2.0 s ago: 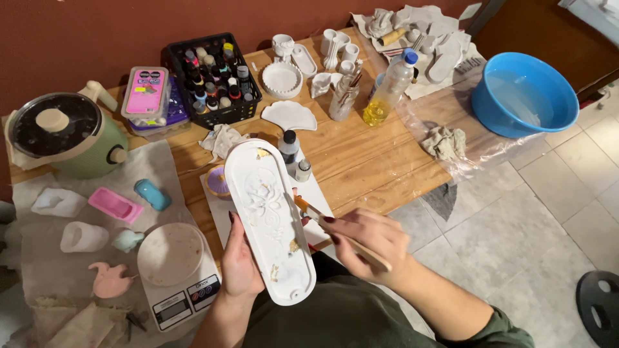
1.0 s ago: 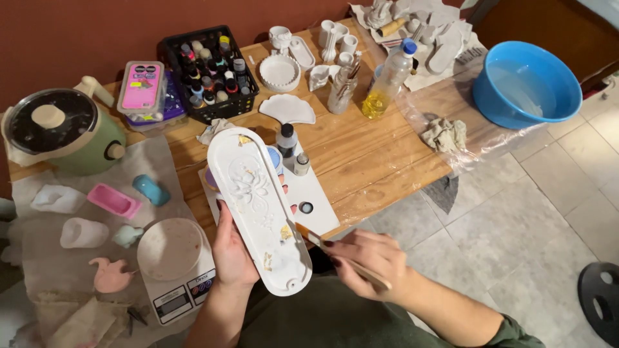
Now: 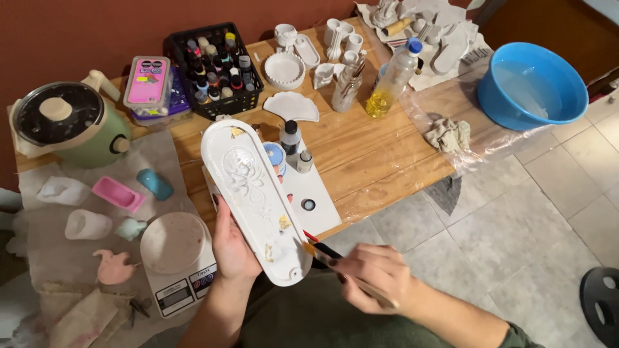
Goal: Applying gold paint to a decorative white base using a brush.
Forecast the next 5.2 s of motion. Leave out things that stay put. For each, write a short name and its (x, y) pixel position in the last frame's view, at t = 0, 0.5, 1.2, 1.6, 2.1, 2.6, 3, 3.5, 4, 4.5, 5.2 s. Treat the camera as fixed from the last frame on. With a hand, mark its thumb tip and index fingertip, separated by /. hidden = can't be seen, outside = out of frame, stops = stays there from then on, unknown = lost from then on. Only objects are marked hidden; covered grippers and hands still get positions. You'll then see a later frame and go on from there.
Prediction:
flat wooden brush with orange bristles: (349, 275) (334, 266) (340, 281) (331, 279) (320, 275) (339, 285) (341, 287) (328, 279) (334, 290) (319, 279) (308, 255)
left hand: (219, 196)/(255, 167) (218, 198)/(253, 165) (213, 197)/(248, 164) (212, 195)/(246, 163) (216, 198)/(253, 166) (216, 197)/(255, 164) (218, 198)/(254, 165) (224, 198)/(262, 167) (225, 198)/(261, 168) (224, 199)/(262, 170) (234, 204)/(276, 179)
right hand: (348, 273)/(342, 264) (331, 265)/(329, 258) (334, 281)/(329, 279) (330, 288)/(323, 280) (316, 275)/(308, 264) (332, 282)/(324, 272) (333, 281)/(328, 274) (325, 278)/(316, 267) (330, 290)/(320, 281) (321, 284)/(310, 272) (304, 264)/(301, 261)

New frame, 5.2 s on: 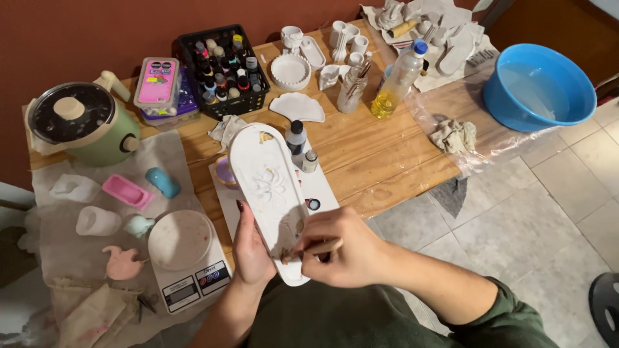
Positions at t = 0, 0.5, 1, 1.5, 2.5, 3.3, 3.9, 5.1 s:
white oval lotus tray: (272, 204) (264, 201) (263, 201) (265, 201) (262, 200) (240, 198) (256, 201) (263, 218)
flat wooden brush with orange bristles: (312, 251) (321, 293) (365, 252) (329, 293) (340, 282) (323, 200) (375, 188) (335, 261)
left hand: (239, 201)/(281, 177) (225, 195)/(261, 165) (225, 195)/(263, 165) (226, 194)/(263, 164) (223, 193)/(254, 162) (211, 196)/(239, 171) (221, 195)/(250, 166) (222, 214)/(264, 182)
right hand: (308, 260)/(306, 257) (317, 291)/(306, 281) (371, 256)/(357, 248) (323, 290)/(312, 282) (344, 283)/(332, 278) (315, 199)/(317, 198) (376, 186)/(372, 185) (332, 267)/(327, 268)

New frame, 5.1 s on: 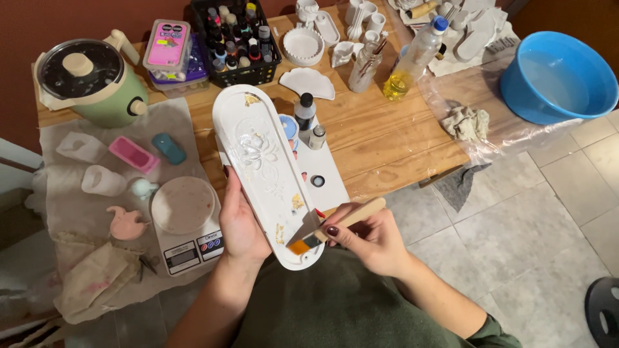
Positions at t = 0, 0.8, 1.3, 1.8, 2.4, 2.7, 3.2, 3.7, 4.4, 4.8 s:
flat wooden brush with orange bristles: (338, 225) (314, 233) (334, 227) (340, 227) (355, 236) (339, 248) (334, 248) (339, 237) (340, 219) (326, 225)
left hand: (228, 168)/(271, 142) (241, 171)/(288, 151) (234, 168)/(275, 142) (230, 171)/(273, 146) (228, 178)/(268, 151) (231, 188)/(263, 159) (236, 188)/(269, 159) (231, 183)/(265, 155) (227, 178)/(270, 150) (223, 171)/(267, 139)
right hand: (334, 230)/(328, 232) (308, 245)/(305, 238) (329, 234)/(324, 234) (338, 235)/(334, 233) (342, 244)/(344, 242) (324, 257)/(331, 250) (320, 261)/(327, 251) (324, 247)/(330, 244) (327, 227)/(331, 226) (321, 225)/(319, 227)

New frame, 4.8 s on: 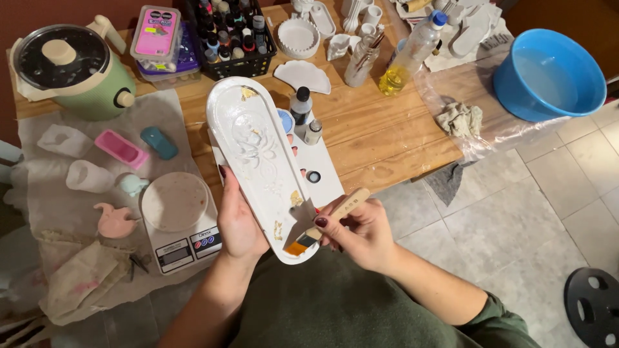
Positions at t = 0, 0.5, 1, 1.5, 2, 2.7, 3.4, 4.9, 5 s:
white oval lotus tray: (263, 170) (271, 173) (267, 175) (273, 177) (285, 181) (282, 178) (271, 173) (268, 183) (238, 174)
flat wooden brush with orange bristles: (328, 221) (323, 224) (339, 223) (327, 227) (332, 202) (339, 264) (346, 262) (378, 199) (406, 181)
left hand: (222, 165)/(267, 133) (233, 169)/(280, 145) (226, 166)/(271, 137) (235, 168)/(280, 144) (245, 170)/(291, 148) (244, 169)/(292, 144) (234, 164)/(276, 137) (231, 170)/(271, 142) (198, 167)/(243, 131)
right hand: (323, 221)/(320, 224) (314, 231)/(314, 230) (335, 225)/(332, 225) (317, 232)/(319, 231) (321, 209)/(322, 197) (336, 264)/(331, 252) (342, 258)/(337, 248) (371, 199)/(372, 194) (403, 182)/(408, 176)

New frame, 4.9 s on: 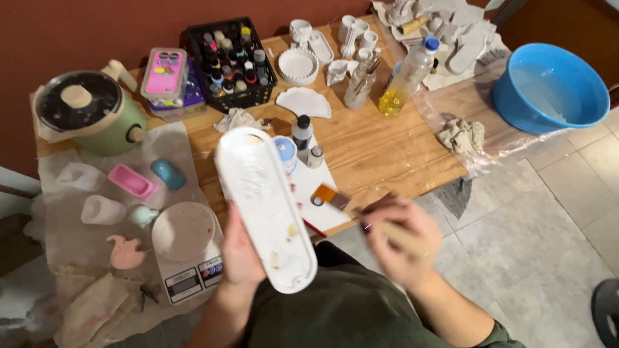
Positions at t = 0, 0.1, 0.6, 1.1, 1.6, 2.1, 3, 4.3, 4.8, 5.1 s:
white oval lotus tray: (266, 210) (237, 203) (255, 208) (284, 211) (282, 211) (287, 211) (291, 218) (286, 215) stops
flat wooden brush with orange bristles: (373, 222) (402, 202) (367, 199) (354, 179) (342, 243) (330, 245) (348, 233) (329, 242) (326, 243) (335, 241)
left hand: (230, 199)/(269, 169) (198, 198)/(240, 160) (218, 193)/(255, 167) (248, 197)/(285, 170) (247, 212)/(285, 178) (257, 218)/(293, 189) (252, 213)/(297, 184) (248, 207)/(291, 178) (255, 213)/(300, 192) (253, 211)/(297, 186)
right hand: (367, 223)/(367, 219) (399, 204)/(404, 198) (361, 205)/(366, 199) (365, 192)/(366, 181) (334, 254)/(348, 243) (318, 262)/(337, 247) (360, 242)/(358, 231) (320, 252)/(332, 242) (315, 258)/(326, 249) (323, 251)/(334, 242)

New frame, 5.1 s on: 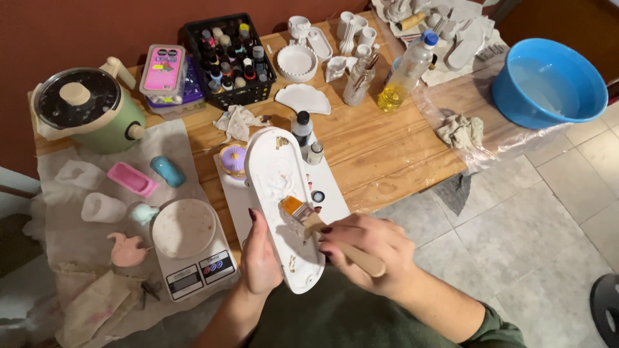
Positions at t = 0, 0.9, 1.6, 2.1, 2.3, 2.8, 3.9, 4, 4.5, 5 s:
flat wooden brush with orange bristles: (333, 237) (340, 233) (343, 229) (345, 225) (345, 224) (340, 236) (347, 229) (357, 223) (354, 205) (351, 230)
left hand: (251, 208)/(295, 184) (263, 220)/(272, 182) (266, 222)/(274, 181) (271, 225)/(282, 180) (268, 224)/(281, 188) (267, 224)/(284, 191) (253, 213)/(296, 188) (253, 212)/(296, 186) (253, 215)/(295, 193) (247, 204)/(293, 177)
right hand: (321, 247)/(332, 238) (331, 239)/(340, 231) (335, 233)/(342, 229) (340, 223)/(344, 216) (344, 223)/(346, 216) (332, 237)/(342, 234) (346, 232)/(347, 223) (355, 230)/(358, 220) (362, 205)/(358, 202) (352, 225)/(359, 221)

